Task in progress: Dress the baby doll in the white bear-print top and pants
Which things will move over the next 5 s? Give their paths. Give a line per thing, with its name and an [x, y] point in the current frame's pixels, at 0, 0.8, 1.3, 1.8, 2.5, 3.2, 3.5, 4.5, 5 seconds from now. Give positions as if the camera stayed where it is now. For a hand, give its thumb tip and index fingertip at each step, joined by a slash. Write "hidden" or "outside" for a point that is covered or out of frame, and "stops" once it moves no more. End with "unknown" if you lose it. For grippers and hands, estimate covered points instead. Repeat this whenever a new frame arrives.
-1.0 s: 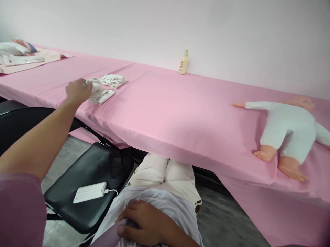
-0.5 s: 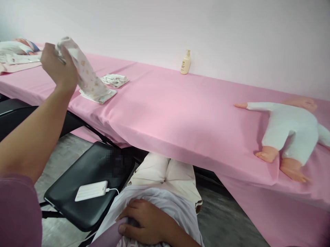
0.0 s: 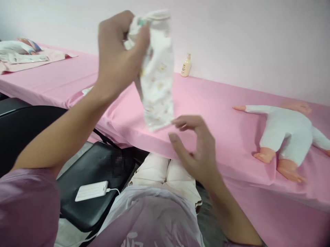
white bear-print baby top: [156, 72] [224, 94] [233, 99] [185, 108] [185, 114] [184, 113] [181, 114] [180, 113] [183, 111]
left hand: [117, 42]/[131, 64] [212, 65]/[205, 83] [188, 49]/[190, 60] [181, 83]/[176, 77] [182, 104]/[183, 99] [172, 76]/[168, 79] [149, 83]/[146, 88] [149, 91]/[146, 90] [146, 88]/[145, 90]
right hand: [171, 136]/[174, 126] [239, 85]/[231, 79] [273, 88]/[260, 77] [206, 92]/[209, 92] [193, 106]/[196, 103] [178, 84]/[181, 81] [175, 105]/[177, 101] [175, 103]/[176, 99] [212, 85]/[214, 83]

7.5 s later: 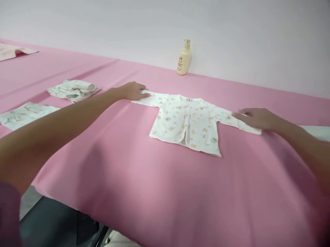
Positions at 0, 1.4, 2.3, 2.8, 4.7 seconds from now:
white bear-print baby top: [187, 123] [185, 121] [185, 112] [184, 115] [189, 126]
left hand: [150, 95]/[145, 94] [177, 134]/[174, 131] [129, 112]/[125, 113] [152, 122]/[152, 112] [204, 119]/[210, 107]
right hand: [233, 113]/[239, 116] [190, 142]/[199, 145] [259, 147]/[268, 151] [215, 139]/[219, 123] [231, 142]/[248, 151]

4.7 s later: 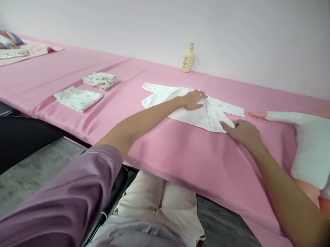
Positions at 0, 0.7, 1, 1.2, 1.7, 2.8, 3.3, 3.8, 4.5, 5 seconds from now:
white bear-print baby top: [190, 112] [191, 112] [191, 112] [191, 113] [187, 113] [179, 107] [173, 107] [180, 106] [194, 109] [189, 107]
left hand: [202, 106]/[208, 98] [204, 96]/[208, 97] [205, 99]/[206, 97] [207, 94]/[207, 93] [217, 103]/[219, 96] [154, 101]/[146, 100] [155, 96]/[150, 95] [157, 94]/[155, 91] [177, 106]/[179, 99] [164, 100]/[167, 92]
right hand: [221, 122]/[233, 129] [225, 118]/[231, 119] [227, 117]/[228, 115] [228, 119]/[230, 117] [213, 126]/[210, 114] [161, 85]/[165, 86] unknown

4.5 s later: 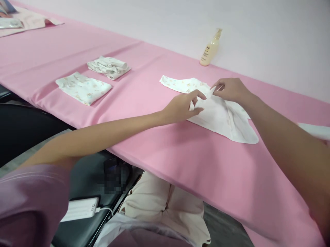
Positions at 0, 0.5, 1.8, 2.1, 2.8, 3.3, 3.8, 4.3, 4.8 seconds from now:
white bear-print baby top: [217, 113] [211, 110] [198, 112] [197, 111] [205, 110] [211, 115] [210, 115] [208, 117] [208, 117]
left hand: [201, 110]/[204, 101] [186, 101]/[190, 91] [166, 82]/[162, 80] unknown
right hand: [215, 93]/[212, 89] [210, 81]/[210, 79] [194, 87]/[198, 80] [195, 88]/[198, 81] [250, 119]/[253, 116] [253, 137]/[264, 145] [258, 141]/[265, 143] [239, 144]/[232, 129] [236, 146]/[230, 130]

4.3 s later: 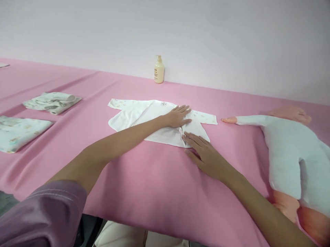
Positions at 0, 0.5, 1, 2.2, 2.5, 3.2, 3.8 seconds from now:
white bear-print baby top: [162, 129] [162, 129] [162, 128] [160, 123] stops
left hand: [191, 119]/[191, 109] [183, 117]/[180, 109] [182, 117]/[179, 106] [154, 102]/[155, 98] [154, 104]/[161, 97] [159, 108]/[161, 100] [161, 122]/[161, 113]
right hand: [187, 149]/[181, 136] [186, 153]/[179, 138] [186, 151]/[181, 136] [167, 111]/[169, 103] [166, 110]/[168, 103] [166, 110]/[169, 102] [163, 125]/[164, 117]

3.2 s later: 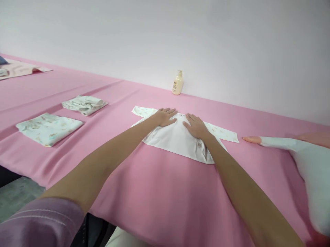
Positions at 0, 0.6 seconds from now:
left hand: [177, 119]/[178, 111] [179, 134]/[179, 125]
right hand: [184, 121]/[186, 115] [181, 138]/[182, 128]

